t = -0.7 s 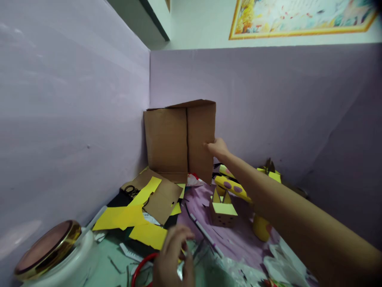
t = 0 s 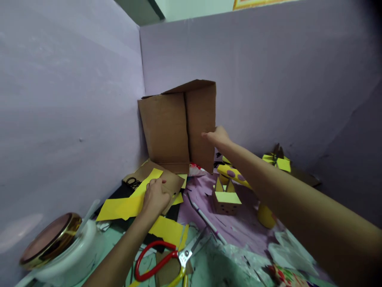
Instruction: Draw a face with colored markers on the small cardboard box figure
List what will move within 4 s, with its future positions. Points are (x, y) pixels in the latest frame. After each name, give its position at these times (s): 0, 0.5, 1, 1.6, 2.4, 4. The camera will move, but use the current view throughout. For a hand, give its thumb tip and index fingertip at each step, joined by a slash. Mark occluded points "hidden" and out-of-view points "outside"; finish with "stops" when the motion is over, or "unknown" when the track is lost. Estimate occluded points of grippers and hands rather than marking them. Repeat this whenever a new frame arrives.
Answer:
scissors with red and yellow handles: (175, 261) (175, 261) outside outside stops
stack of yellow, black and brown sheets: (137, 206) (137, 206) (137, 206) (145, 202) (154, 186) (146, 189)
left hand: (165, 187)/(164, 182) (172, 208)/(170, 199) (157, 268)/(156, 282) (165, 243)/(176, 219) (155, 193)/(158, 190) (154, 223)/(158, 219)
right hand: (201, 130)/(206, 127) (199, 193)/(195, 182) outside (186, 214)/(184, 210) (178, 188)/(175, 192) (169, 176)/(166, 179)

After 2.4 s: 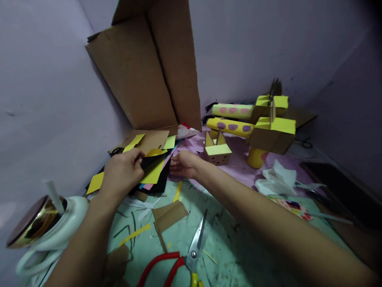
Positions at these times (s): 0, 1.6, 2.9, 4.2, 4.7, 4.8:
stack of yellow, black and brown sheets: (140, 155) (133, 159) (136, 159) (135, 156) (134, 153) (133, 153)
left hand: (140, 161)/(145, 157) (148, 187)/(152, 182) (142, 188)/(156, 171) (140, 177)/(144, 169) (133, 167)/(137, 171) (134, 168)/(137, 171)
right hand: (166, 152)/(165, 156) (152, 141)/(150, 145) (154, 175)/(155, 177) unknown

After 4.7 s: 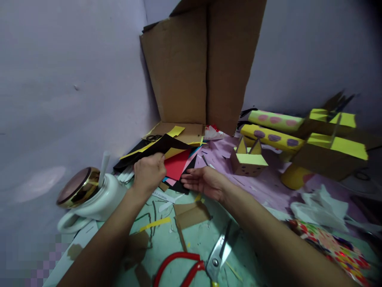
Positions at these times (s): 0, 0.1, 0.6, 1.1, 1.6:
red paper sheet: (176, 166) (176, 166) (171, 166) (177, 169) (184, 172)
right hand: (190, 176)/(187, 170) (187, 176)/(185, 170) (172, 161)/(171, 163) unknown

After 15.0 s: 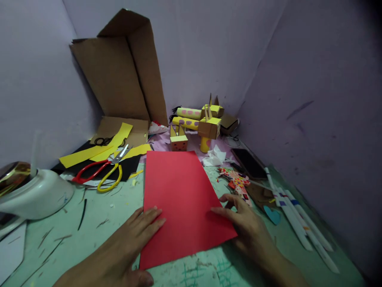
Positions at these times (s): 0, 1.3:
left hand: (147, 275)/(164, 221) (141, 212)/(150, 218)
right hand: (223, 222)/(210, 211) (219, 235)/(209, 223)

